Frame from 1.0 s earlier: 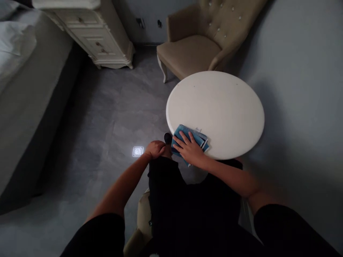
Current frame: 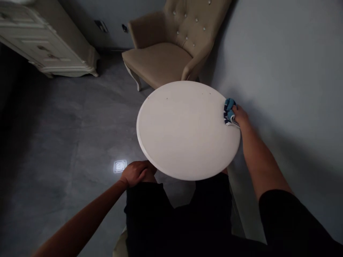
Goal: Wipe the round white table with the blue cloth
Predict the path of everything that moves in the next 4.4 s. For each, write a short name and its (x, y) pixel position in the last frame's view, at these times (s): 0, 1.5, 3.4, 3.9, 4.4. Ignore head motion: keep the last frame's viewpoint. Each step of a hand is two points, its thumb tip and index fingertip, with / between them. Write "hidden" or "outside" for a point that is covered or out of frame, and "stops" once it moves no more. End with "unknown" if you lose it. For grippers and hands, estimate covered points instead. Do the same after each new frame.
blue patterned cloth: hidden (201, 173) (173, 171) (230, 155) (222, 105)
left hand: (147, 170)/(151, 166) (145, 173)/(147, 172) (143, 173)/(145, 172) (147, 171)/(148, 168) (145, 169)/(150, 167)

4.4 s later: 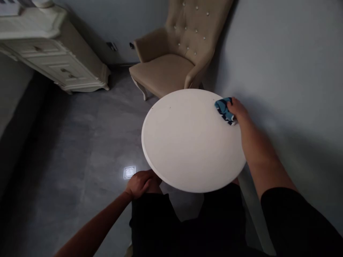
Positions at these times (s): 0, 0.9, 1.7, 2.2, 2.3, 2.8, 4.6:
blue patterned cloth: (226, 111) (196, 151) (207, 157) (206, 161) (207, 161) (188, 156) (196, 172)
left hand: (150, 180)/(155, 177) (152, 186)/(154, 184) (192, 174)/(190, 165) (207, 168)/(204, 165) (200, 160)/(198, 159) (162, 156)/(159, 149) (163, 169)/(155, 164)
right hand: (228, 101)/(231, 98) (200, 156)/(196, 149) (218, 173)/(221, 168) unknown

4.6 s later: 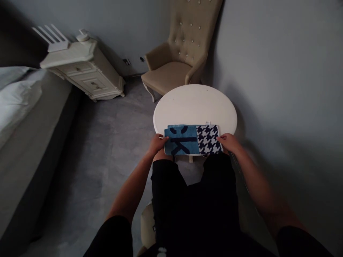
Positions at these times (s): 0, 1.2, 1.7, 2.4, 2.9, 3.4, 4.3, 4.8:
left hand: (169, 137)/(163, 135) (158, 151)/(158, 148) (171, 126)/(167, 126) (170, 126)/(169, 126) (165, 134)/(160, 136) (168, 149)/(165, 149) (170, 147)/(170, 150) (174, 142)/(172, 143)
right hand: (216, 137)/(219, 137) (238, 156)/(240, 153) (218, 126)/(221, 126) (218, 129)/(220, 127) (222, 137)/(225, 139) (202, 157)/(200, 146) (196, 157)/(196, 142) (188, 157)/(189, 142)

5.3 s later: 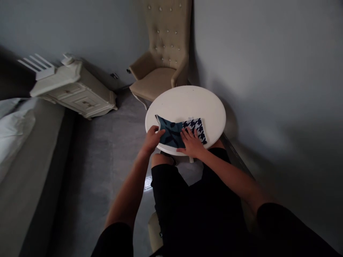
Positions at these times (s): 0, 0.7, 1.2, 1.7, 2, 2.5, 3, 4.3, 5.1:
blue patterned cloth: (181, 133) (187, 132) (183, 133) (186, 133) (193, 133) stops
right hand: (177, 148)/(180, 133) (175, 153)/(178, 137) (178, 152)/(181, 137) (179, 154)/(181, 138) (200, 147)/(202, 137) (203, 139)/(207, 135) (202, 131)/(206, 128) (200, 117)/(201, 118) (192, 125)/(190, 119)

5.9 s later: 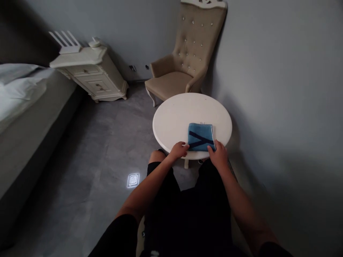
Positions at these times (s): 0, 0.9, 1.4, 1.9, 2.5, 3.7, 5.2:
blue patterned cloth: (201, 137) (198, 137) (198, 136) (199, 136) (198, 136) (216, 138) (165, 134)
left hand: (188, 145)/(187, 144) (188, 142)/(185, 136) (200, 151)/(205, 143) (199, 151)/(206, 145) (205, 155)/(209, 145) (159, 155)/(160, 151) (152, 147)/(152, 152)
right hand: (208, 146)/(213, 140) (211, 144)/(216, 143) (208, 138)/(211, 140) unknown

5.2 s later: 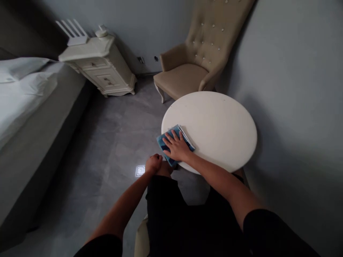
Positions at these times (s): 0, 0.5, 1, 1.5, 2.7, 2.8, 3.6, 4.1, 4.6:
blue patterned cloth: (176, 144) (250, 153) (233, 106) (166, 115) (195, 117) (175, 125) (239, 146) (203, 161) (249, 128)
right hand: (164, 151)/(161, 139) (239, 150)/(243, 140) (220, 100)/(227, 95) (155, 119)/(157, 110) (184, 116)/(190, 109) (166, 124)/(170, 115) (226, 140)/(233, 132) (191, 166)/(192, 150) (238, 123)/(245, 116)

